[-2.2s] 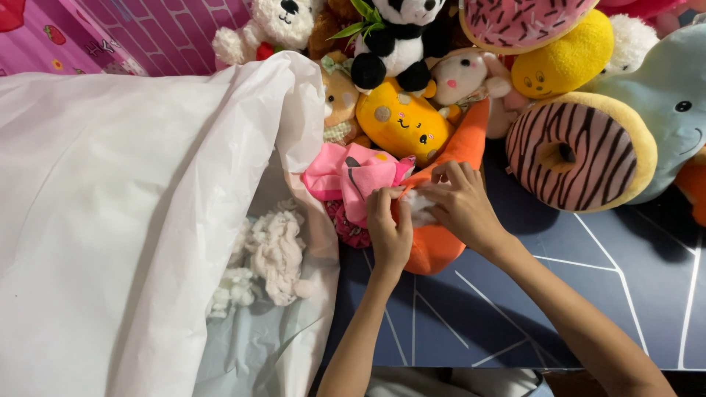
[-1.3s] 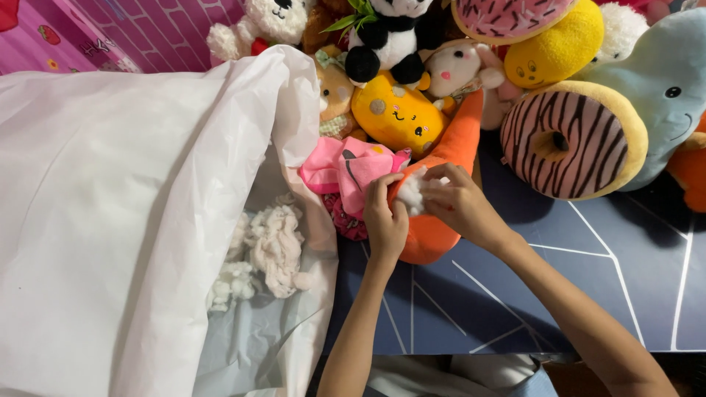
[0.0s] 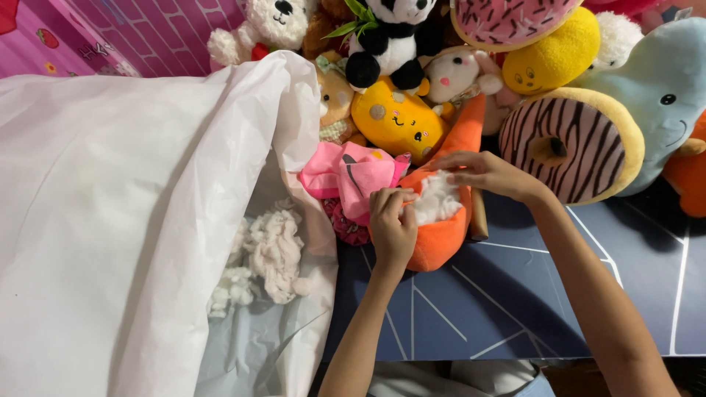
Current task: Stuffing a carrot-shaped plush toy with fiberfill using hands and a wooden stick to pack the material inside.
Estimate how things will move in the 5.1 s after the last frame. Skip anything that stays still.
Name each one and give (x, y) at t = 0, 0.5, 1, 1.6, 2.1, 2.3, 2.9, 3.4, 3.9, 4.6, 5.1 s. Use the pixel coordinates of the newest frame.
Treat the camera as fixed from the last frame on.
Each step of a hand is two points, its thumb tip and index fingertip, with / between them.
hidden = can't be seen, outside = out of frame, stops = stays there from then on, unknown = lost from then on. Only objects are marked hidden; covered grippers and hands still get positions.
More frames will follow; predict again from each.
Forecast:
left hand: (402, 207)/(416, 203) (402, 207)/(415, 205) (404, 208)/(417, 206) (405, 204)/(416, 202) (401, 203)/(414, 193) (397, 204)/(412, 195) (418, 197)/(413, 189) (407, 204)/(416, 204) (410, 206)/(418, 206) (410, 206)/(418, 208) (408, 202)/(416, 189)
right hand: (442, 179)/(432, 171) (438, 177)/(427, 161) (438, 179)/(426, 158) (421, 200)/(430, 168) (433, 185)/(427, 163) (428, 182)/(433, 172) (428, 181)/(429, 164) (433, 185)/(426, 166) (436, 181)/(430, 164) (441, 182)/(432, 166) (444, 175)/(435, 155)

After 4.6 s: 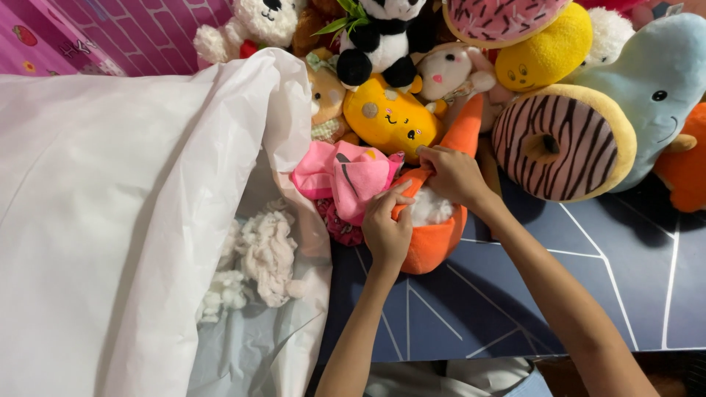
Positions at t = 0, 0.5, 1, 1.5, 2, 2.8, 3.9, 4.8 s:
left hand: (404, 206)/(412, 208) (402, 202)/(409, 189) (400, 199)/(399, 174) (391, 203)/(401, 176) (397, 202)/(402, 178) (388, 203)/(402, 177) (390, 202)/(405, 177) (392, 205)/(408, 177)
right hand: (435, 181)/(425, 164) (437, 175)/(428, 154) (422, 180)/(417, 165) (408, 191)/(405, 169) (410, 192)/(404, 168) (411, 190)/(403, 177) (417, 182)/(406, 171) (411, 187)/(405, 170)

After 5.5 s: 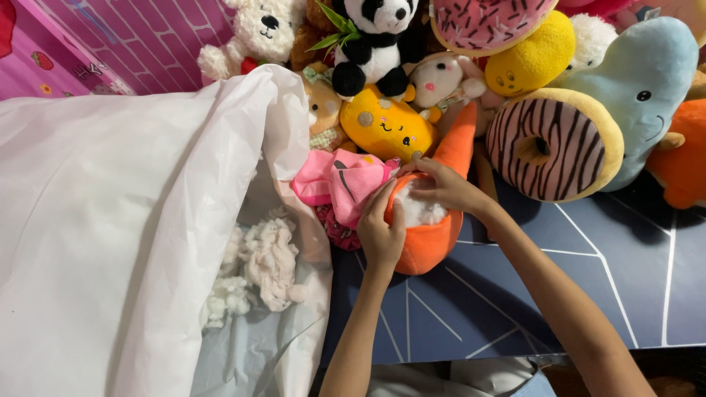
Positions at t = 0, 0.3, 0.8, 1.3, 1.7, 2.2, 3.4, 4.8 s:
orange carrot plush toy: (432, 212) (434, 212) (437, 216) (453, 215) (458, 205) (469, 200) (436, 207) (432, 211)
left hand: (396, 202)/(396, 179) (400, 201)/(397, 179) (414, 223)/(434, 203) (458, 239)/(450, 187) (488, 243)/(459, 191) (496, 247)/(484, 206) (472, 233)/(428, 183) (424, 186)/(434, 164)
right hand: (406, 194)/(398, 173) (453, 188)/(463, 198) (468, 243)/(470, 219) (503, 235)/(499, 190) (520, 209)/(491, 170) (534, 204)/(504, 165) (467, 179)/(445, 157) (453, 179)/(450, 160)

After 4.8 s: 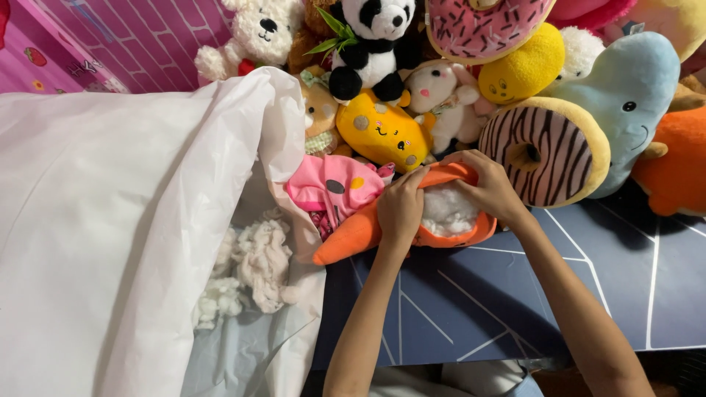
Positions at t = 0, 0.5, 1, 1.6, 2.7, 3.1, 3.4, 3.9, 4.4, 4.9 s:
left hand: (417, 188)/(428, 167) (429, 177)/(432, 170) (428, 170)/(433, 167) (411, 181)/(414, 160) (211, 392)/(183, 379) (225, 388)/(199, 372) (238, 380)/(220, 361) (231, 384)/(207, 367) (226, 390)/(201, 375) (227, 384)/(203, 367)
right hand: (446, 182)/(443, 163) (454, 173)/(452, 166) (464, 173)/(455, 162) (496, 174)/(475, 160) (278, 332)/(249, 313) (200, 341)/(173, 306) (191, 323)/(175, 298) (241, 311)/(229, 290) (192, 331)/(174, 317) (235, 326)/(217, 316)

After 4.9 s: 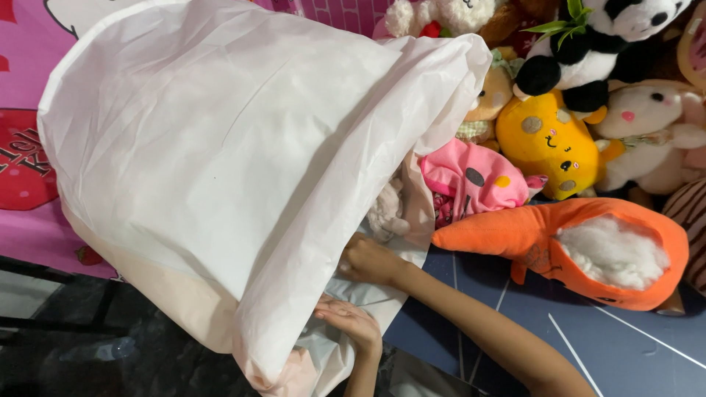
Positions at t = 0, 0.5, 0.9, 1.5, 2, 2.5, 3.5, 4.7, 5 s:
orange carrot plush toy: (582, 247) (582, 247) (582, 247) (582, 247) (582, 247) (588, 254) (596, 252) (615, 259) (619, 259)
handful of white fiberfill: hidden (358, 261) (396, 258) (566, 242) (705, 252) (676, 255) (692, 254) outside outside
left hand: (317, 312)/(301, 287) (334, 288)/(310, 272) (380, 270)/(362, 240) (531, 223)/(523, 199) (682, 231)/(670, 193) (638, 245)/(626, 215) (640, 260)/(656, 215) (612, 222)/(628, 194) (629, 240)/(649, 209)
right hand: (337, 267)/(326, 251) (373, 265)/(363, 250) (403, 259)/(396, 260) (554, 248)/(548, 209) (684, 240)/(692, 220) (664, 246)/(670, 232) (667, 243)/(672, 240) (678, 339)/outside outside

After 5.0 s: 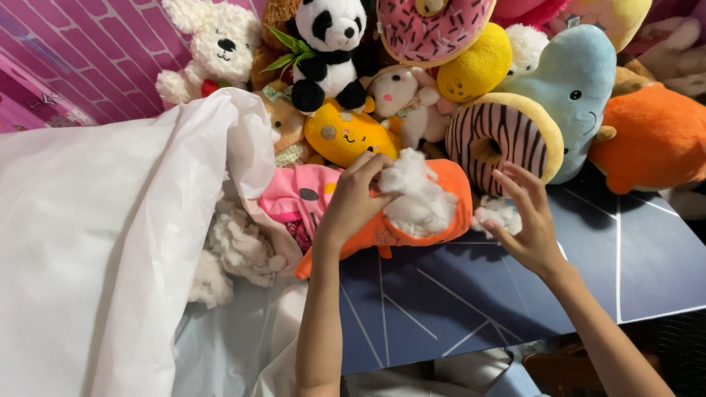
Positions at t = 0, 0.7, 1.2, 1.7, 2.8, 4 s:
orange carrot plush toy: (399, 214) (394, 219) (388, 215) (375, 217) (386, 214) (390, 217)
left hand: (399, 196)/(395, 170) (402, 199)/(399, 164) (390, 193)/(392, 167) (372, 178)/(390, 162) (389, 210)/(389, 200) (402, 208)/(392, 164)
right hand: (480, 222)/(493, 171) (416, 192)/(410, 172) (414, 205)/(396, 181) (437, 170)/(430, 153) (408, 199)/(409, 181) (430, 215)/(421, 206)

